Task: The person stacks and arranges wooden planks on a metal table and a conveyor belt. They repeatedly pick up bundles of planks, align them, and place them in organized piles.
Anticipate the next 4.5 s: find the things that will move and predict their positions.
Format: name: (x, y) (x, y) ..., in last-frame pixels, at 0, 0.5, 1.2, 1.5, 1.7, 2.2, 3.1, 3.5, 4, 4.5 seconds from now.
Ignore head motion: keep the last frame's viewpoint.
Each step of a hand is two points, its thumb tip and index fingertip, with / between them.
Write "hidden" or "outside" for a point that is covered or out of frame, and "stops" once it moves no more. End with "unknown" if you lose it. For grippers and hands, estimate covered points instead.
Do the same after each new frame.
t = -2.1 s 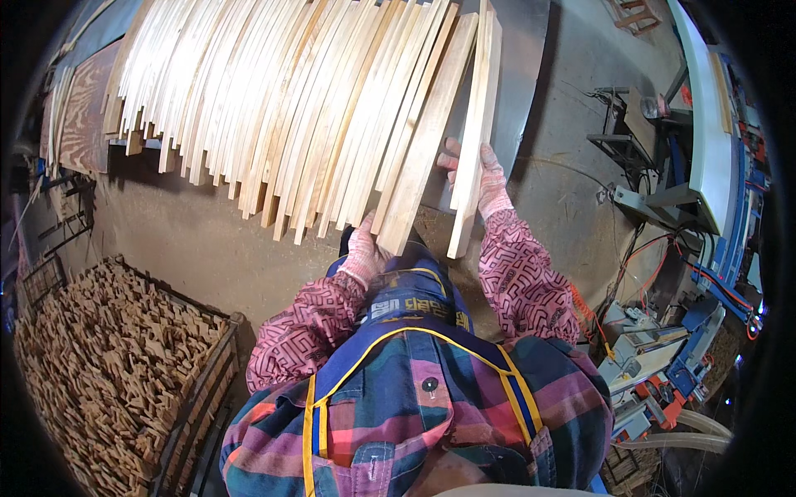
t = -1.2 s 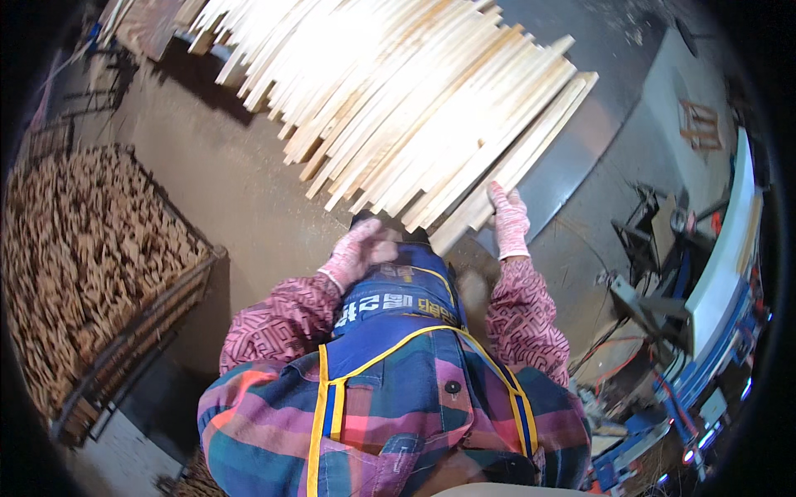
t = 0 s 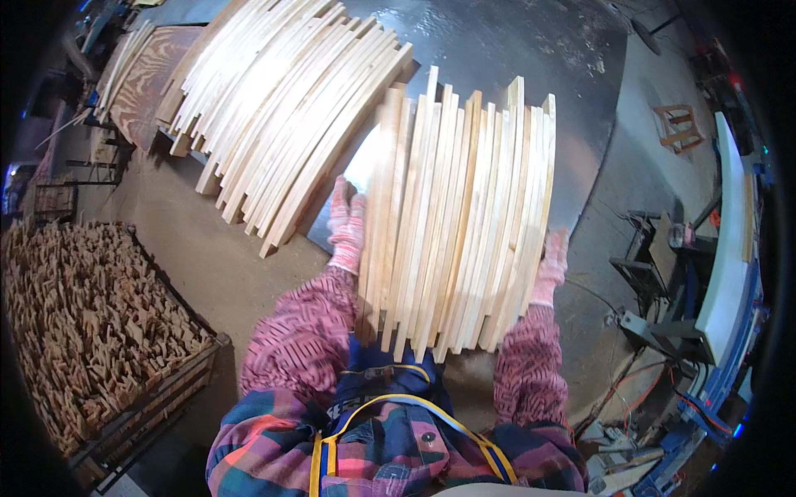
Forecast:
wide bundle of pale wooden planks: (458, 221) (455, 215) (330, 127) (329, 127) (329, 127) (329, 121) (358, 129) stops
row of pale wooden planks: (286, 112) (286, 112) (286, 112) (286, 112) (247, 57) (253, 59) (272, 89) (268, 85) (261, 75) (278, 74)
left hand: (360, 197)/(342, 178) (387, 197)/(387, 168) (251, 82)/(252, 83) (198, 63)/(189, 64) (199, 65)/(191, 68) (226, 44)/(214, 53) (227, 101)/(230, 79) (221, 151)/(245, 122) (221, 149)/(242, 119) (239, 114)/(246, 113)
right hand: (548, 239)/(557, 232) (536, 274)/(517, 253) (358, 152)/(379, 162) (368, 161)/(386, 177) (369, 163)/(392, 179) (366, 169)/(375, 167) (437, 163)/(434, 183) (438, 164)/(449, 187) (428, 156)/(446, 177) (341, 123)/(378, 118)

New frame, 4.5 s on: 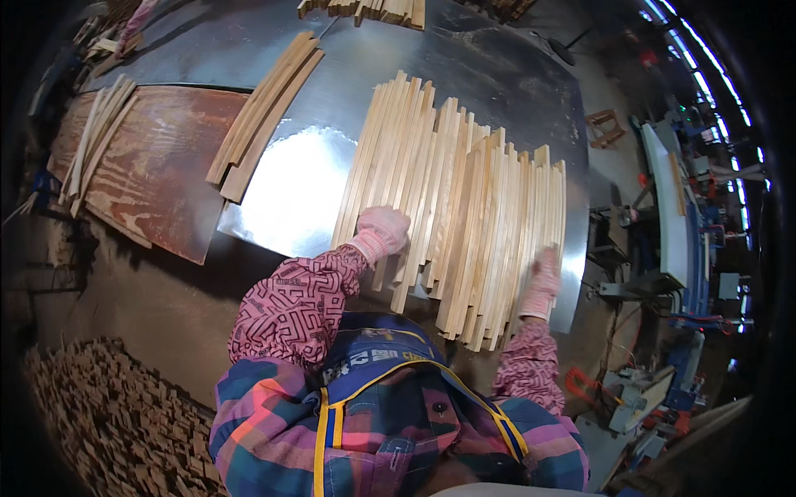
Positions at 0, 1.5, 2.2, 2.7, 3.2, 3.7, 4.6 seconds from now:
row of pale wooden planks: (398, 180) (401, 163) stops
flat tan wooden plank: hidden (364, 113) (202, 49) stops
small bunch of brown planks: (264, 114) (264, 114) (268, 95) (289, 135) (453, 212) (451, 185) hidden
left hand: (396, 234)/(393, 230) (329, 199)/(331, 182) (244, 168)/(233, 129) (277, 177)/(271, 177) (450, 296)/(418, 258) (455, 216)/(428, 189) (445, 98)/(427, 97)
right hand: (544, 254)/(553, 246) (338, 163)/(360, 160) (349, 182)/(365, 150) (372, 190)/(406, 178) (563, 274)/(577, 280) (542, 265)/(542, 266) (514, 148)/(519, 151)

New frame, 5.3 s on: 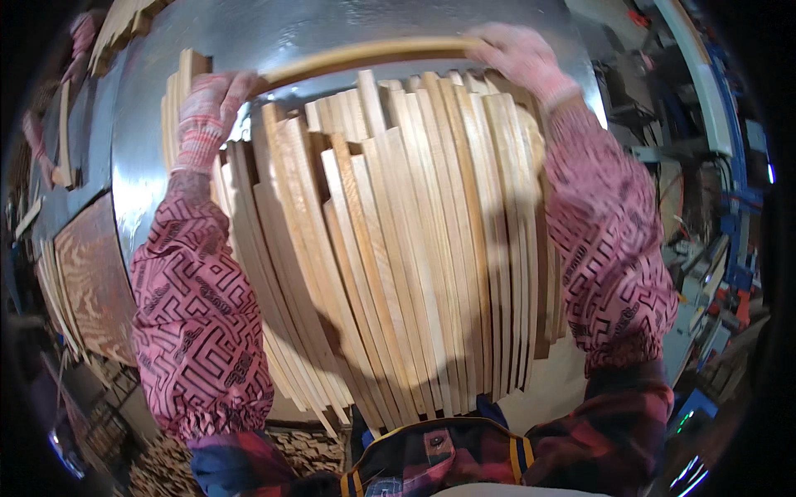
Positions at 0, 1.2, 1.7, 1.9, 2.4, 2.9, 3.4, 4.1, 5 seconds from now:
wide bundle of pale wooden planks: (423, 242) (423, 242) (423, 242) (421, 235) (424, 225) (429, 231) (432, 243) (466, 249) (466, 249)
row of pale wooden planks: (255, 248) (255, 248) (255, 248) (245, 256) (242, 239) (254, 275) stops
long pale wooden plank: (367, 53) (317, 33) (552, 144) (548, 149) (482, 168) stops
left hand: (249, 80)/(241, 80) (225, 295)/(221, 286) (201, 268)/(205, 275) (203, 264)/(209, 277) (223, 234)/(197, 244) (302, 268)/(292, 252) (307, 323)/(292, 309) (327, 312)/(315, 295) (313, 312)/(302, 297)
right hand: (471, 59)/(467, 39) (413, 23)/(431, 20) (597, 237)/(596, 226) (580, 232)/(569, 230) (545, 198)/(566, 185) (558, 245)/(551, 234) (554, 224)/(555, 210) (556, 218)/(568, 195) (573, 217)/(542, 236)

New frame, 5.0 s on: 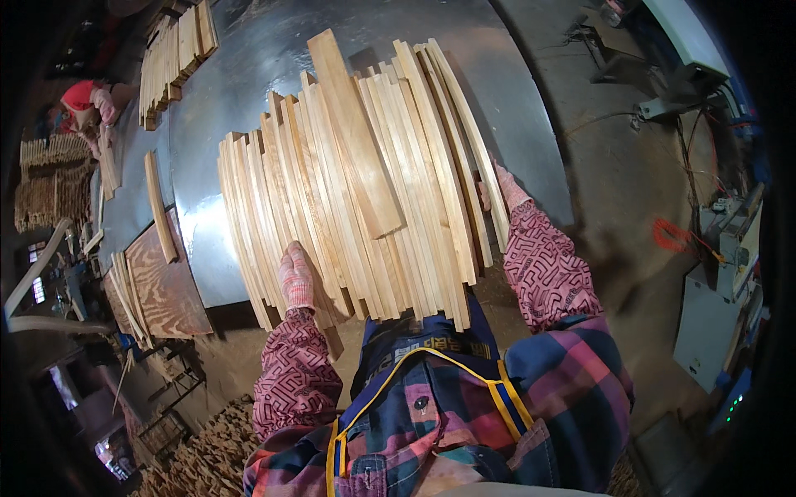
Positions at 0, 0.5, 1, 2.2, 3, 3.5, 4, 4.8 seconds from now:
wide bundle of pale wooden planks: (379, 193) (379, 193) (379, 193) (379, 193) (379, 193) (386, 186) (398, 177) (440, 140)
long pale wooden plank: (357, 134) (357, 134) (357, 134) (354, 124) (478, 155) hidden hidden hidden
left hand: (295, 246)/(295, 245) (294, 241)/(279, 239) (466, 186)/(454, 147) (436, 191)/(410, 153) (326, 242)/(303, 223) (300, 210)/(281, 205) (308, 200)/(318, 200) (291, 284)/(251, 263)
right hand: (485, 152)/(473, 178) (462, 153)/(480, 144) (461, 161)/(486, 136) (457, 173)/(477, 132) (465, 183)/(482, 162) (463, 164)/(468, 154) (485, 146)/(465, 142) (486, 124)/(489, 121)

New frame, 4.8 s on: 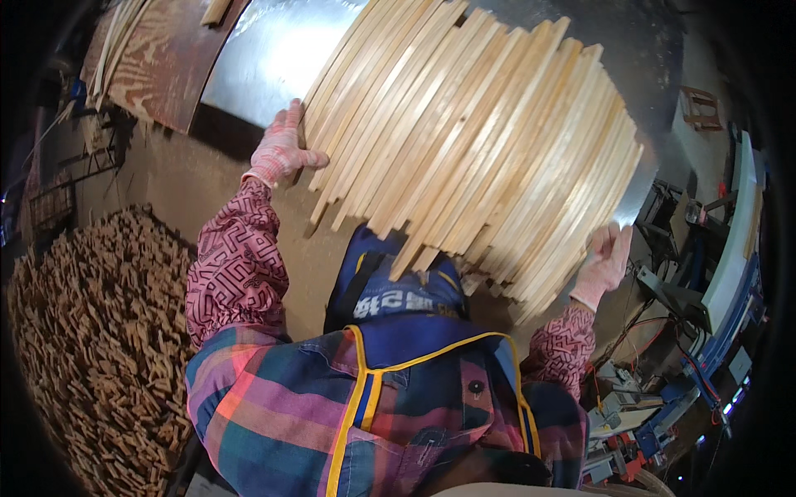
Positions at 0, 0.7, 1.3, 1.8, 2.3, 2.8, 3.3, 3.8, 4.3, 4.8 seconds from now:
wide bundle of pale wooden planks: (529, 168) (529, 168) (529, 168) (529, 168) (529, 168) (529, 168) (529, 168) (529, 168) (411, 113) (419, 153)
narrow bundle of pale wooden planks: (367, 99) (394, 108) (399, 79) (426, 97) (608, 200) (514, 182) (501, 178) (510, 186) (540, 187) (540, 187)
left hand: (321, 156)/(292, 99) (346, 139)/(318, 104) (345, 72)/(343, 62) (351, 125)/(349, 113) (520, 208)/(510, 141) (485, 234)/(489, 191) (449, 280)/(466, 244) (386, 208)/(387, 168) (312, 57)/(308, 45) (319, 124)/(308, 132)
right hand: (619, 231)/(617, 226) (353, 240)/(345, 222) (393, 101)/(443, 109) (405, 138)/(456, 117) (599, 240)/(589, 192) (508, 198)/(523, 191) (512, 199)/(532, 200) (526, 196)/(557, 198) (495, 158)/(504, 154) (497, 217)/(490, 193)

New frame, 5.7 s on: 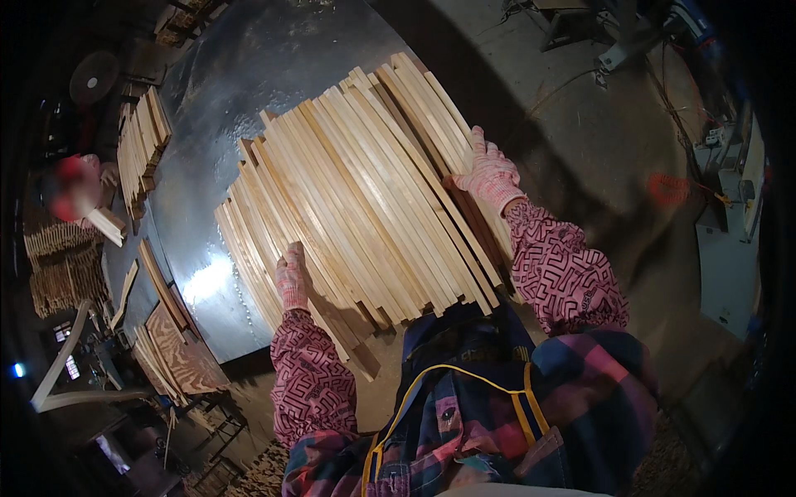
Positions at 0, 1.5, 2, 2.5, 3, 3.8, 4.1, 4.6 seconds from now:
narrow bundle of pale wooden planks: (454, 149) (469, 176) (459, 159) hidden hidden hidden hidden hidden
flat bundle of pale wooden planks: (259, 267) (259, 267) (259, 267) (259, 267) (309, 258) (287, 263) (294, 261) (277, 288)
left hand: (286, 249)/(293, 245) (316, 255)/(298, 250) (307, 267)/(295, 260) (316, 324)/(290, 315) (324, 322)/(306, 306) (258, 287)/(256, 278) (272, 286)/(269, 279) (267, 331)/(270, 315)
right hand: (454, 180)/(483, 129) (441, 143)/(458, 127) (464, 137)/(463, 128) (452, 260)/(441, 237) (354, 342)/(395, 310) (315, 286)/(341, 260) (324, 269)/(358, 244) (312, 312)/(335, 254)

